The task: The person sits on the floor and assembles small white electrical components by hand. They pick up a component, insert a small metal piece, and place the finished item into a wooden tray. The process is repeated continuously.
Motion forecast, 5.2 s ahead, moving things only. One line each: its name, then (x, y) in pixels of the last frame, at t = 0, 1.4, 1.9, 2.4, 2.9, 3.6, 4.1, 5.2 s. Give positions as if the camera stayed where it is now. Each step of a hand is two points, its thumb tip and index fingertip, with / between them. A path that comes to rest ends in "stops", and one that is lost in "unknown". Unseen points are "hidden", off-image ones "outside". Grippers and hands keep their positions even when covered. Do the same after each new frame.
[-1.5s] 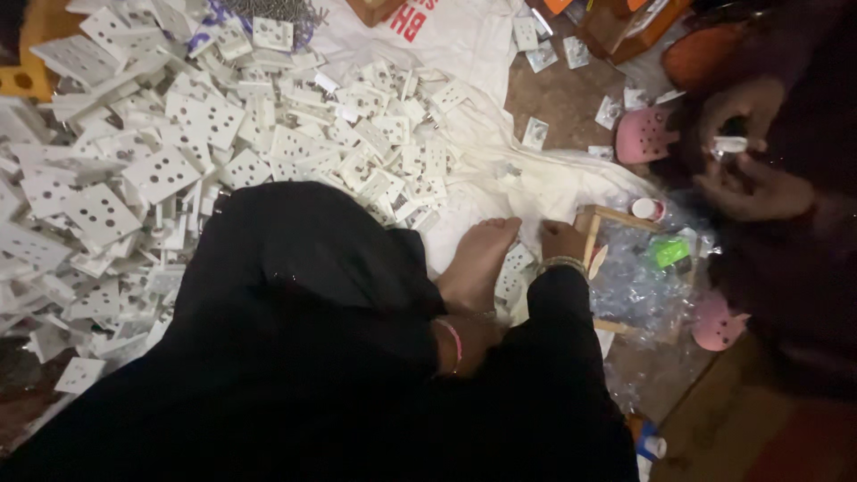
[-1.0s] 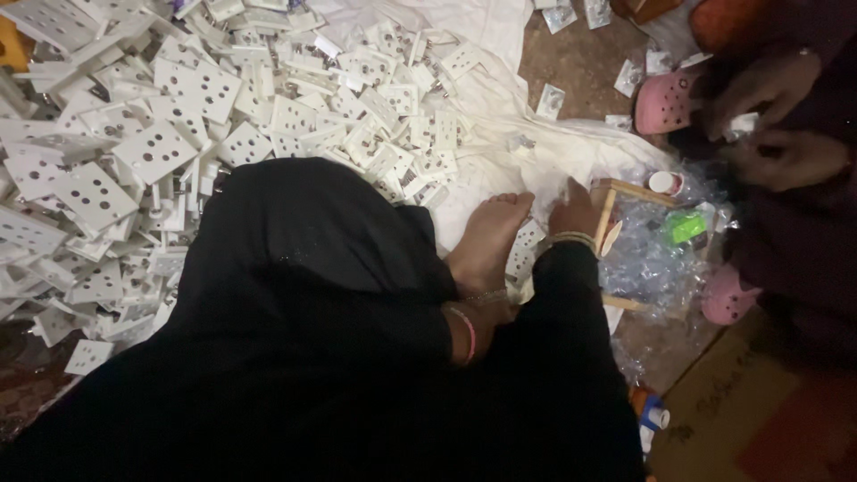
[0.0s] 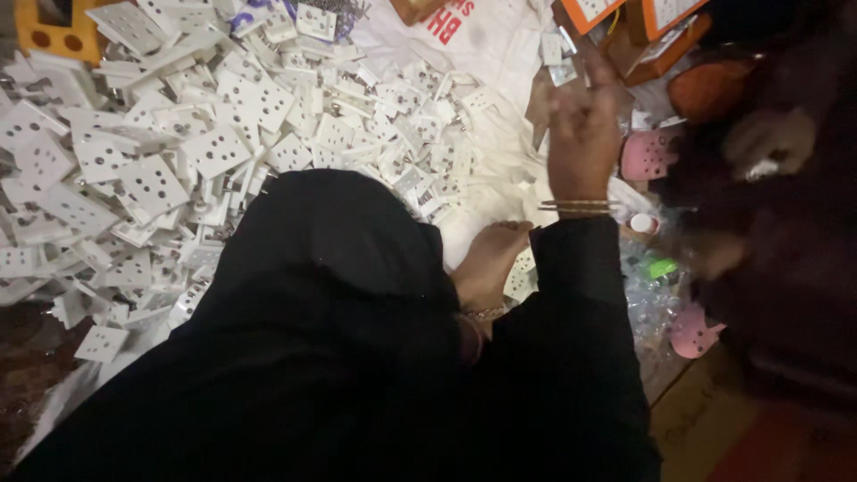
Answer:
small white socket plate: hidden (490, 396) (495, 435) (484, 432) (488, 450) (485, 430) (485, 446) (472, 420)
left hand: (521, 278)/(530, 228) (495, 404)/(492, 389) (488, 473)/(501, 434) (472, 476)/(470, 423) (473, 479)/(463, 446) (476, 446)/(436, 427) outside/(478, 440) (483, 458)/(464, 427)
right hand: (557, 118)/(580, 78) (500, 399)/(504, 372) (512, 415)/(502, 395) (499, 408)/(491, 399) (521, 438)/(499, 413) (512, 435)/(500, 418) (493, 419)/(485, 403) (498, 404)/(474, 380)

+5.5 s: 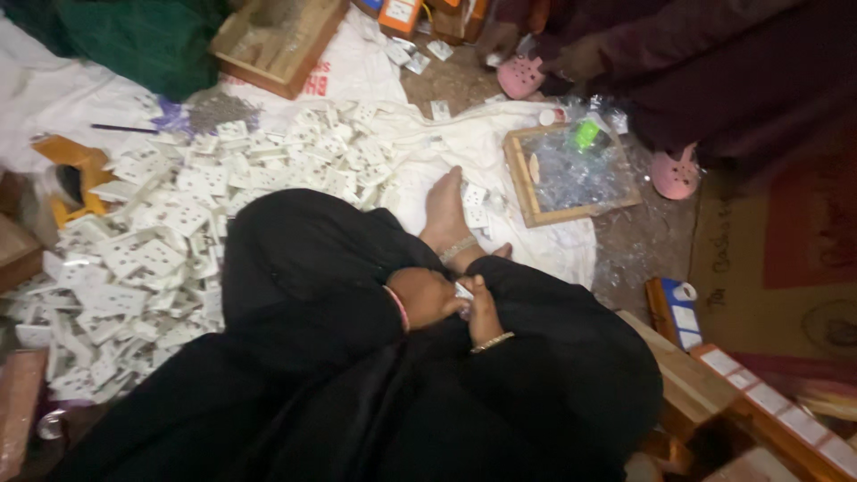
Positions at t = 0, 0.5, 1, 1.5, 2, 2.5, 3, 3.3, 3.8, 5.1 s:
small white socket plate: (463, 292) (468, 299) (476, 293) (475, 288) (471, 291) (464, 301) (467, 287) (481, 280) hidden hidden
small white socket plate: hidden hidden hidden hidden hidden hidden (365, 169) (459, 290) (462, 275) (455, 274)
bunch of clear plastic pouches: hidden hidden hidden (462, 316) (459, 323) (455, 328) (444, 309) hidden hidden (452, 318)
left hand: (466, 307)/(451, 304) (466, 305)/(455, 306) (467, 325)/(453, 319) (467, 297)/(465, 280) (459, 297)/(467, 288) (363, 207)/(360, 206) (374, 173)/(363, 155) (459, 301)/(473, 273) (449, 284)/(458, 265) (449, 275)/(456, 258)
right hand: (482, 281)/(458, 287) (484, 278)/(455, 286) (498, 273)/(472, 285) (493, 267)/(469, 276) (486, 274)/(458, 278) (476, 277)/(456, 285) (465, 284)/(456, 275) (465, 278)/(467, 267) (471, 268)/(471, 265) (458, 284)/(460, 264)

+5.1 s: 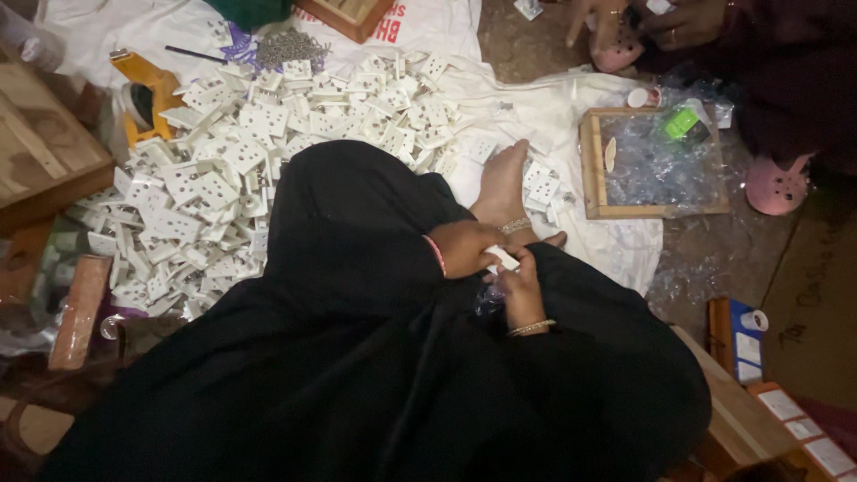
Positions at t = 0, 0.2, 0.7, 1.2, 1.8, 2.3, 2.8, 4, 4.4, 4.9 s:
small white socket plate: (502, 258) (500, 238) hidden hidden hidden hidden hidden hidden hidden hidden
small white socket plate: hidden hidden hidden hidden hidden (529, 233) (517, 258) (517, 267) (512, 269) (518, 281)
bunch of clear plastic pouches: (489, 301) (490, 300) (489, 299) (491, 294) (501, 288) (504, 279) (506, 294) (506, 298) (504, 300) (510, 313)
left hand: (497, 261)/(508, 243) (490, 236)/(499, 221) (333, 112)/(326, 106) (475, 152)/(475, 145) (488, 149)/(485, 135) (515, 253)/(533, 215) (502, 266)/(519, 234) (494, 256)/(503, 250) (492, 252)/(501, 246) (511, 309)/(508, 259)
right hand: (501, 268)/(508, 247) (493, 270)/(511, 241) (494, 283)/(503, 250) (504, 274)/(501, 253) (514, 257)/(503, 256) (541, 244)/(518, 247) (536, 249)/(524, 234) (535, 252)/(521, 247) (529, 253)/(518, 249) (538, 264)/(522, 263)

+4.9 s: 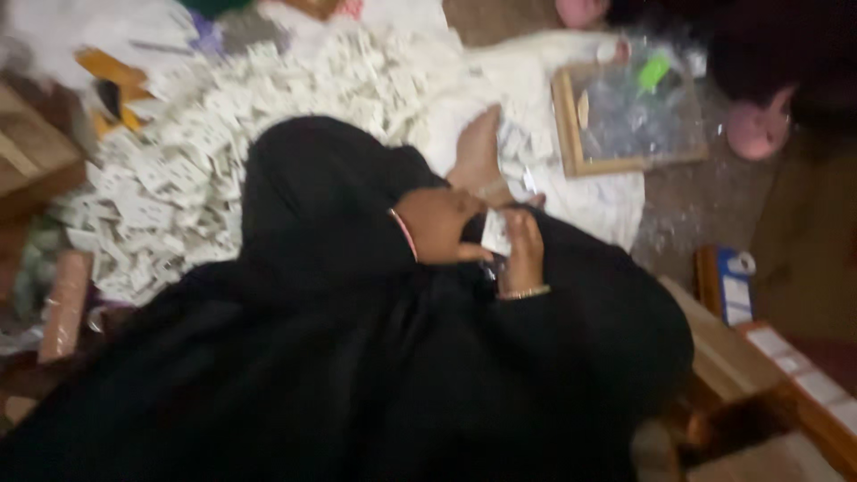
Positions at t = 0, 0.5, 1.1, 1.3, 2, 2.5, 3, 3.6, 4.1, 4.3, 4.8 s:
small white socket plate: (497, 233) (496, 232) (496, 229) (497, 234) (491, 228) (501, 223) (482, 224) (484, 229) (489, 240) (487, 241) (494, 245)
bunch of clear plastic pouches: (493, 268) (494, 265) (490, 265) (487, 267) (486, 260) (487, 257) (475, 261) (481, 265) (484, 272) stops
left hand: (487, 257)/(484, 209) (487, 260)/(470, 218) (485, 254)/(466, 241) (482, 257)/(467, 244) (494, 246)/(459, 246) (498, 239)/(462, 252) (488, 248)/(501, 203) (475, 220)/(475, 217) (481, 268)/(466, 219) (479, 270)/(457, 232) (481, 264)/(459, 248)
right hand: (518, 216)/(503, 216) (513, 213)/(503, 214) (518, 210)/(503, 211) (528, 211)/(495, 212) (514, 211)/(497, 214) (521, 210)/(499, 203) (500, 199)/(478, 195) (495, 216)/(486, 210) (504, 220)/(498, 222) (499, 222)/(496, 225) (518, 223)/(493, 219)

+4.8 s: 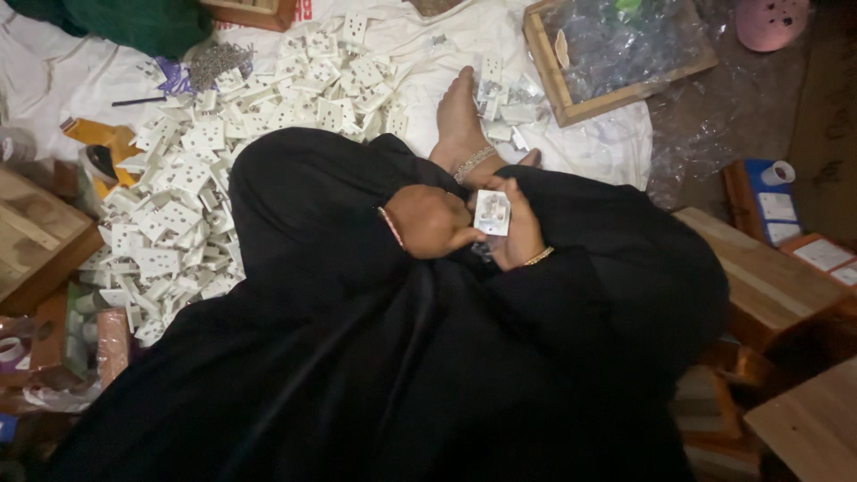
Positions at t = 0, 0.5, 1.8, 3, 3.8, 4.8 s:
small white socket plate: (491, 213) (491, 204) (478, 204) (466, 184) (458, 188) hidden
left hand: (480, 237)/(455, 227) (490, 231)/(463, 234) (487, 223)/(484, 173) (460, 200)/(458, 162) (452, 197)/(451, 170) (453, 219)/(456, 192)
right hand: (512, 183)/(485, 187) (514, 188)/(494, 188) (506, 182)/(479, 178) (482, 169)/(461, 166) (475, 171)/(461, 163) (434, 181)/(435, 152)

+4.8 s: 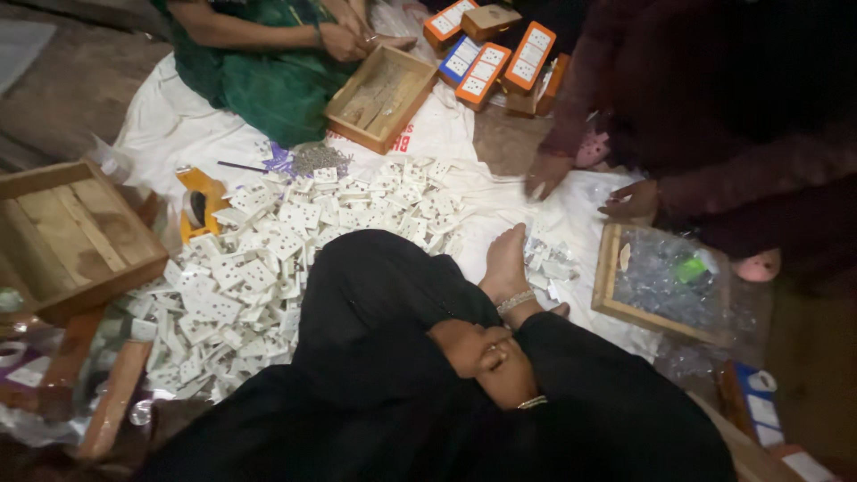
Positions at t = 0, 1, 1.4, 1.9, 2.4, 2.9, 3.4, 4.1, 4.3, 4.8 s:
small white socket plate: hidden (503, 336) (516, 334) (530, 340) (539, 345) (531, 344) (539, 356) (527, 353) (531, 349) (537, 351)
left hand: (500, 356)/(506, 333) (501, 332)/(503, 325) (497, 327)/(498, 320) (500, 341)/(511, 336) (512, 350)/(522, 336) (515, 362)/(521, 352) (510, 329)/(509, 323) (407, 201)/(397, 190) (494, 340)/(497, 302) (511, 368)/(512, 358)
right hand: (481, 318)/(487, 295) (487, 343)/(492, 323) (522, 332)/(512, 315) (539, 338)/(520, 324) (554, 345)/(526, 328) (535, 343)/(517, 333) (518, 361)/(530, 342) (506, 356)/(515, 342) (511, 351)/(519, 337) (535, 344)/(527, 335)

